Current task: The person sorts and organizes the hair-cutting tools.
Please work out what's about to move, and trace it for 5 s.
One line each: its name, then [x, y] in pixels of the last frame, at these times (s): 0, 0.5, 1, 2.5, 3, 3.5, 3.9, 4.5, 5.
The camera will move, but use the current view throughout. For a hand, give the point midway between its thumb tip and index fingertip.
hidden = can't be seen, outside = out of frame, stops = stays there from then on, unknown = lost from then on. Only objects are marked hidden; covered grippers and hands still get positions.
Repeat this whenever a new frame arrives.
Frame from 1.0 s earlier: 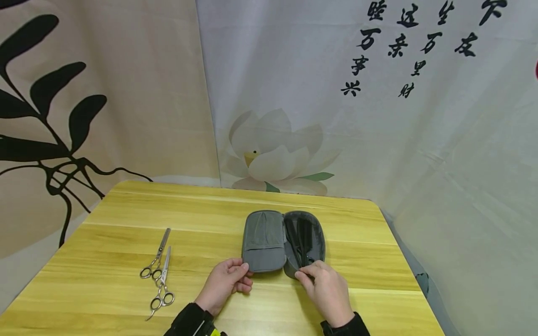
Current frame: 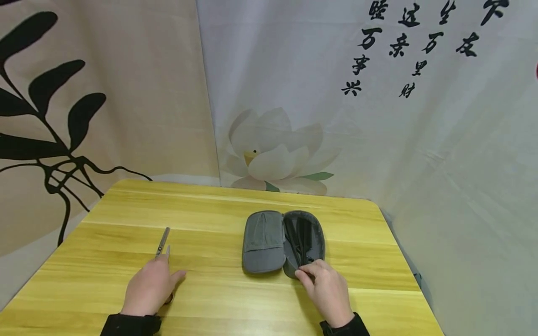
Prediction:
silver pointed hair-cutting scissors: [167, 257] [164, 278] [164, 279] [161, 276] [179, 266] [186, 254] [190, 253] [206, 259] [231, 264]
left hand: [176, 267] [165, 280] [160, 282] [159, 277] [177, 256] [183, 246] [190, 243] [204, 246] [225, 249]
right hand: [294, 273] [294, 272] [293, 272] [293, 272] [293, 272] [292, 272] [291, 273] [290, 273] [283, 277]

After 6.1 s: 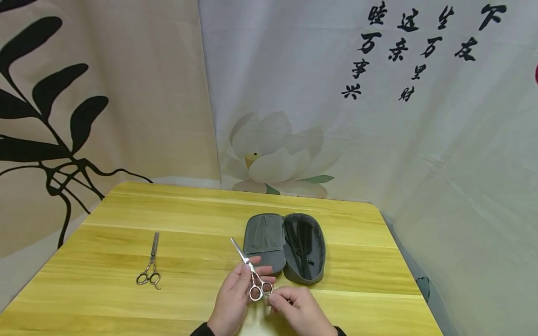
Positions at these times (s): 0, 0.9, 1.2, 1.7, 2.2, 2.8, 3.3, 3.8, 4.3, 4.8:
gray zippered tool case: [284, 245] [284, 245] [284, 245] [284, 245] [284, 245] [283, 246] [283, 246] [280, 243] [275, 240] [262, 235]
silver pointed hair-cutting scissors: [252, 272] [253, 270] [252, 270] [257, 273] [270, 265] [279, 260] [285, 261] [281, 260] stops
left hand: [252, 261] [249, 266] [249, 268] [255, 272] [239, 259] [240, 262] [247, 258] [243, 260] [245, 264] [246, 267]
right hand: [267, 302] [270, 295] [270, 295] [273, 291] [280, 283] [284, 281] [276, 287] [277, 281] [278, 281] [283, 275]

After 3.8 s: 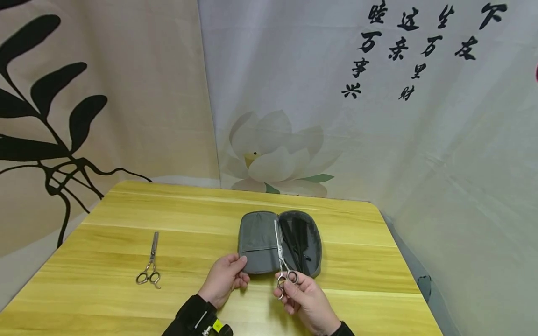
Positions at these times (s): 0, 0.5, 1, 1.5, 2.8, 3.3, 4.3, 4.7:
gray zippered tool case: [280, 243] [275, 239] [262, 234] [262, 235] [264, 236] [267, 238] [278, 247] [281, 249]
left hand: [243, 260] [245, 263] [246, 266] [250, 265] [251, 267] [252, 269] [259, 276] [259, 279]
right hand: [277, 280] [278, 280] [283, 274] [295, 272] [287, 275] [279, 275] [279, 281] [281, 280]

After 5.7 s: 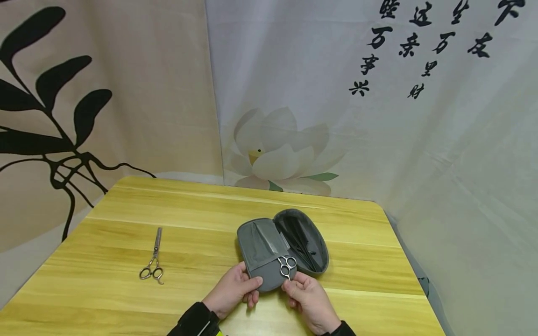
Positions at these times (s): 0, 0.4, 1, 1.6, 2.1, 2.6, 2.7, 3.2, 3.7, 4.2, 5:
right hand: [279, 280] [281, 280] [286, 276] [285, 277] [287, 278] [287, 278] [287, 278] [291, 272] stops

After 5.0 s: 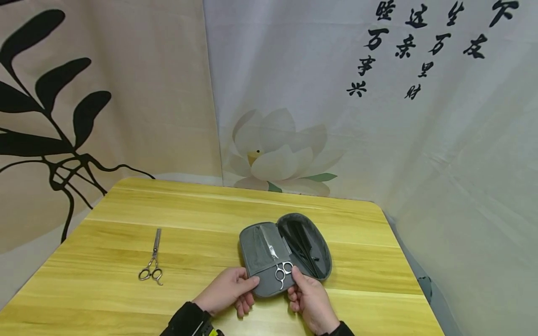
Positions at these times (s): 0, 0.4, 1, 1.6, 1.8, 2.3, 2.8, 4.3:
silver thinning shears: [155, 257] [155, 257] [155, 257] [155, 246] [155, 247] [167, 245] [179, 246] [220, 238]
left hand: [254, 284] [242, 274] [209, 253] [175, 251] [174, 254] [176, 254] [182, 255] [217, 250]

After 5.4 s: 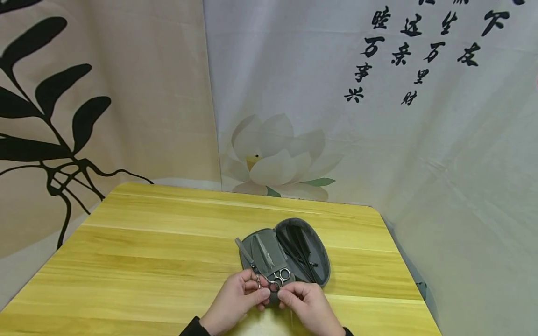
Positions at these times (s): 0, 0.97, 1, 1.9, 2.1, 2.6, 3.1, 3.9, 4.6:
gray zippered tool case: [285, 259] [285, 259] [285, 259] [285, 259] [285, 259] [285, 259] [284, 259] [282, 260] [274, 252]
silver thinning shears: [256, 270] [254, 275] [255, 275] [263, 280] [264, 280] [268, 273] [270, 271] [270, 272] [274, 276]
left hand: [265, 289] [256, 272] [256, 272] [260, 276] [254, 270] [236, 262] [243, 271] stops
right hand: [276, 297] [278, 293] [278, 293] [278, 292] [279, 292] [282, 286] [284, 283] [283, 284] [290, 280]

